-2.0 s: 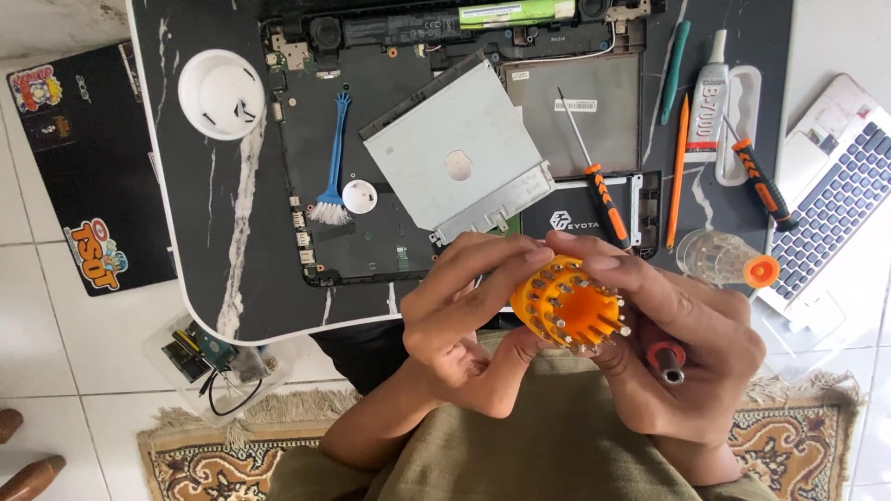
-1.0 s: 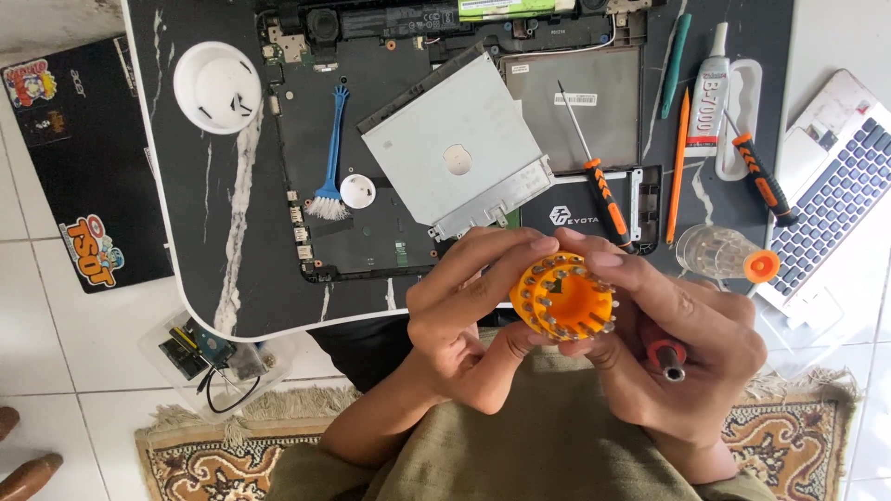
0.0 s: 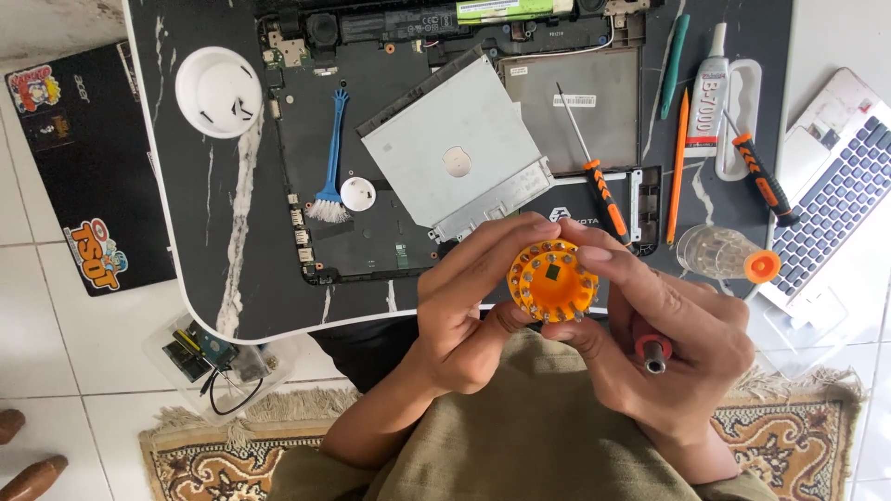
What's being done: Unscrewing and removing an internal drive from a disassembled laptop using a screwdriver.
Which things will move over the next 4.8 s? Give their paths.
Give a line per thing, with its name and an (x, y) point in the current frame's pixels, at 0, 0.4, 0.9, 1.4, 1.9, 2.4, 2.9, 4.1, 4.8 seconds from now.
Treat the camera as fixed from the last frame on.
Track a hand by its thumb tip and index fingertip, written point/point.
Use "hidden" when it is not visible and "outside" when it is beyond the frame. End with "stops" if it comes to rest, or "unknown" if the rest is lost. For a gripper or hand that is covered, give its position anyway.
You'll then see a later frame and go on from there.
orange screwdriver bit holder: (553, 281) (550, 281) (552, 282) (550, 278) (544, 276) (537, 280) (536, 282) outside outside
red screwdriver handle: (650, 345) (647, 346) (650, 341) (649, 341) (647, 346) (652, 353) (652, 355) outside outside
silver optical drive: (455, 149) (455, 149) (455, 149) (455, 149) (455, 149) (455, 149) (455, 149) (474, 154) (480, 150)
left hand: (527, 290)/(544, 232) (518, 291)/(538, 233) (511, 275)/(542, 234) (510, 285)/(543, 228) (509, 278)/(544, 228) (517, 279)/(546, 231) (510, 292)/(548, 235) (508, 256)/(430, 137) (497, 237)/(439, 103)
right hand: (543, 319)/(592, 252) (548, 309)/(588, 253) (580, 303)/(584, 259) (569, 298)/(584, 255) (566, 294)/(583, 259) (549, 309)/(588, 265) (548, 314)/(588, 269) outside outside

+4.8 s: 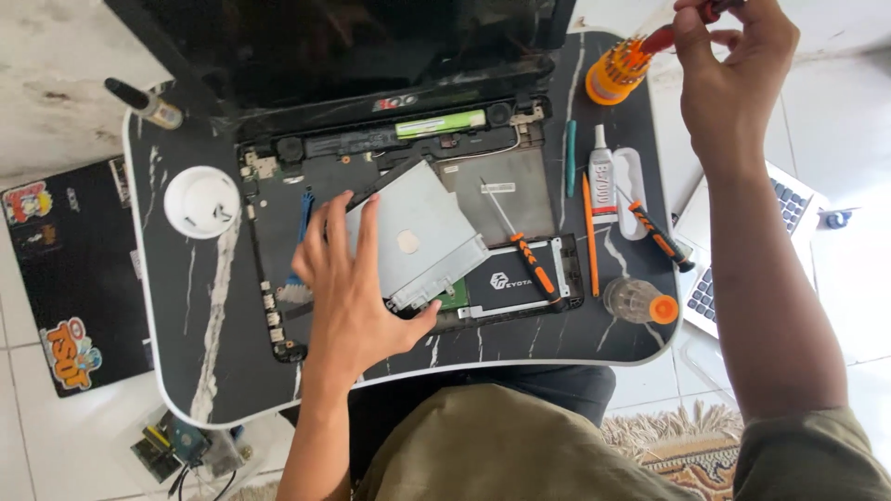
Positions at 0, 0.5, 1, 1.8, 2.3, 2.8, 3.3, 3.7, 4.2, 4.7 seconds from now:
red screwdriver handle: (671, 31) (629, 59) (629, 59) (629, 59) (629, 59) (629, 59) (629, 59) (629, 59) hidden hidden
silver optical drive: (415, 234) (407, 243) (403, 297) (444, 246) (430, 243) (399, 277) (358, 285) (375, 276) (385, 277) (384, 276)
long orange and black screwdriver: (525, 249) (525, 249) (520, 247) (568, 233) (565, 238) (533, 287) (588, 369) (609, 377) (608, 375) (603, 373)
left hand: (439, 302)/(378, 202) (440, 298)/(373, 200) (432, 368)/(350, 258) (371, 277)/(322, 249) (443, 309)/(396, 227) (407, 328)/(337, 256) (385, 310)/(281, 255) (403, 291)/(313, 224) (423, 297)/(329, 236) (432, 293)/(333, 245)
right hand: (685, 12)/(688, 12) (677, 72)/(679, 51) (520, 260)/(521, 233) (510, 249)/(511, 219) (499, 254)/(505, 220) (500, 301)/(476, 247) (609, 393)/(599, 372) (675, 432)/(685, 405) (666, 406)/(681, 393) (667, 439)/(664, 395)

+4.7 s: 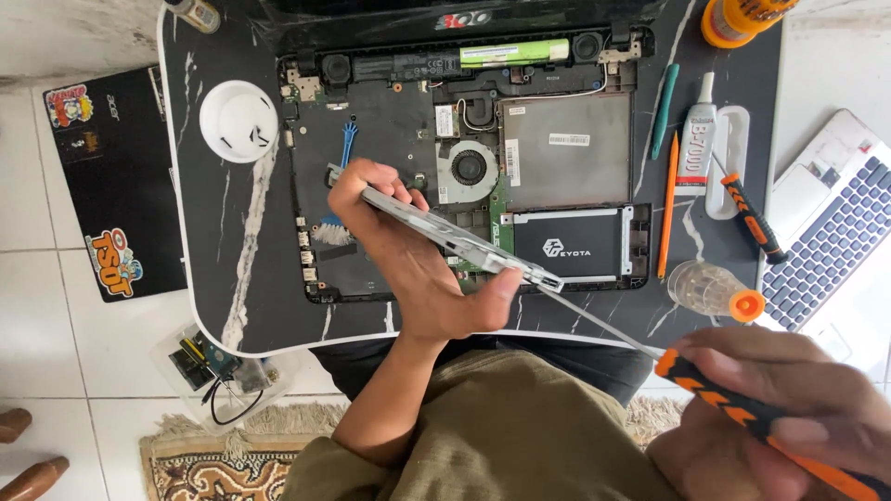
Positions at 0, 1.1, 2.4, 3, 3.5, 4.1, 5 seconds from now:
silver optical drive: (452, 234) (455, 240) (405, 252) (391, 211) (439, 177) (449, 160) (448, 171)
long orange and black screwdriver: (688, 376) (690, 379) (683, 386) (589, 361) (543, 365) (534, 346) (548, 326)
left hand: (507, 262)/(392, 187) (516, 265)/(403, 199) (468, 279)/(351, 213) (412, 296)/(328, 234) (410, 198)/(323, 128) (474, 231)/(460, 177) (476, 236)/(460, 186)
right hand: (802, 490)/(790, 428) (764, 424)/(696, 381) (751, 469)/(781, 459) (588, 391)/(577, 331) (542, 380)/(503, 353) (537, 358)/(500, 340) (556, 322)/(546, 305)

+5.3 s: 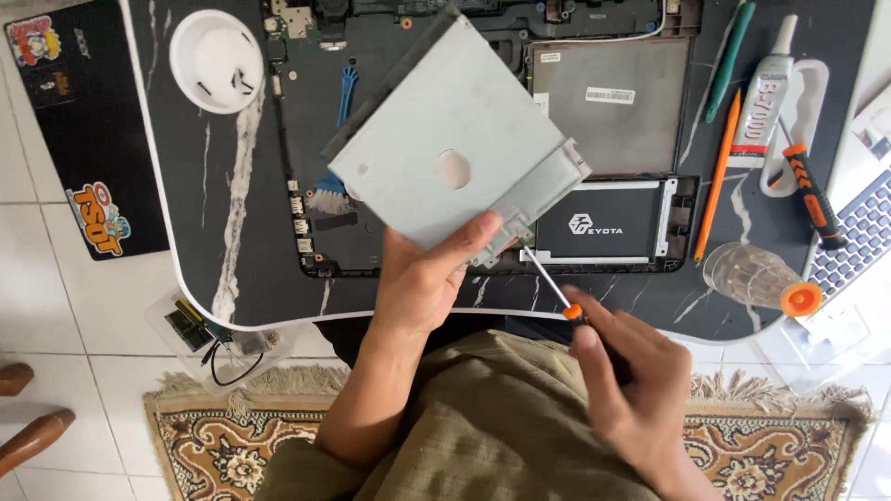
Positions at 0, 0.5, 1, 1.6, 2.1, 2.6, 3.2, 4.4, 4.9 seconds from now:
silver optical drive: (452, 145) (448, 152) (446, 155) (452, 160) (450, 161) (451, 164) (440, 162) (444, 166) (444, 169)
long orange and black screwdriver: (579, 321) (575, 339) (575, 344) (583, 360) (576, 348) (575, 361) (568, 349) (571, 360) (568, 361)
left hand: (489, 222)/(457, 149) (486, 234)/(454, 158) (484, 239)/(457, 172) (486, 245)/(471, 185) (487, 243)/(464, 177) (488, 246)/(463, 174) (477, 241)/(456, 178) (477, 245)/(460, 187) (477, 248)/(455, 181)
right hand: (584, 330)/(570, 291) (567, 345)/(556, 365) (571, 348)/(569, 320) (591, 353)/(559, 377) (569, 341)/(577, 322) (591, 364)/(547, 339) (562, 358)/(549, 318) (577, 364)/(540, 358) (556, 355)/(565, 338)

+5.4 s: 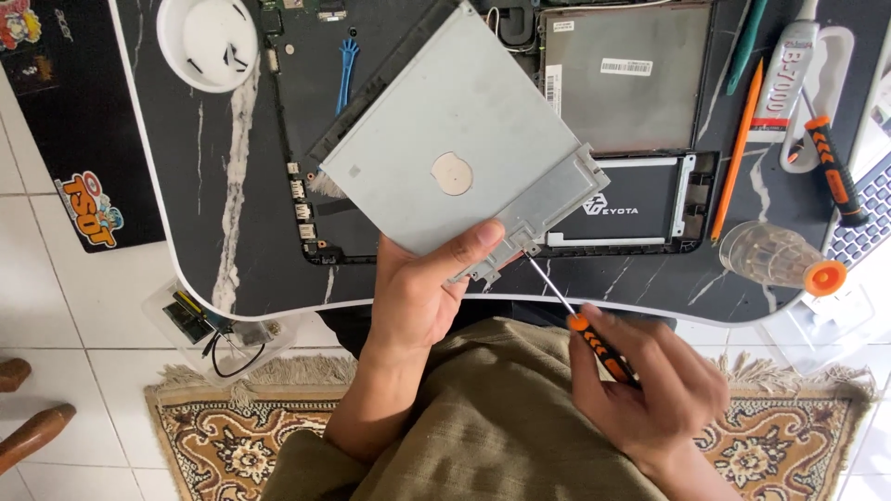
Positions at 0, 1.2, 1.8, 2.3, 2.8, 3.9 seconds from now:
silver optical drive: (455, 146) (448, 149) (446, 150) (433, 152) (449, 158) (427, 152)
long orange and black screwdriver: (589, 337) (586, 347) (591, 338) (622, 336) (614, 340) (600, 358)
left hand: (491, 230)/(467, 167) (484, 232)/(461, 169) (482, 232)/(455, 166) (454, 216)/(435, 158) (477, 239)/(453, 173) (457, 244)/(431, 169)
right hand: (584, 316)/(589, 315) (592, 366)/(569, 329) (620, 331)/(586, 318) (614, 344)/(620, 300) (617, 355)/(605, 311) (618, 397)/(583, 322)

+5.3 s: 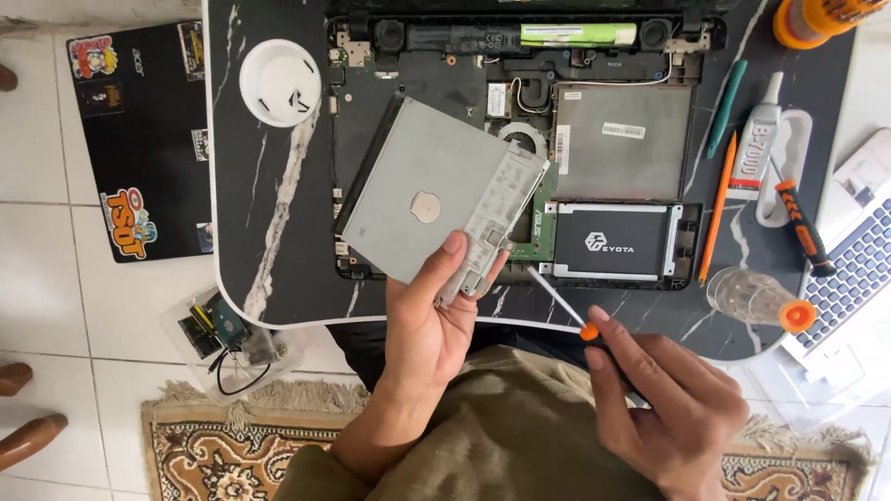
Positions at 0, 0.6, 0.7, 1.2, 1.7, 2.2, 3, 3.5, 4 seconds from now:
silver optical drive: (440, 198) (463, 204) (464, 205) (458, 199) (443, 200) (444, 200) (449, 197) (454, 198) (441, 196)
long orange and black screwdriver: (599, 342) (606, 350) (607, 351) (615, 358) (596, 354) (592, 354) (590, 346) (589, 351) (669, 216)
left hand: (457, 243)/(437, 188) (473, 253)/(455, 199) (475, 254)/(456, 200) (487, 265)/(463, 199) (471, 263)/(444, 197) (475, 260)/(450, 195) (477, 259)/(444, 190) (490, 262)/(453, 194) (474, 247)/(430, 186)
right hand: (595, 341)/(599, 320) (604, 345)/(607, 324) (604, 343)/(610, 325) (615, 351)/(612, 338) (590, 355)/(605, 352) (595, 358)/(598, 345) (606, 344)/(584, 335) (601, 352)/(590, 358) (666, 253)/(661, 213)

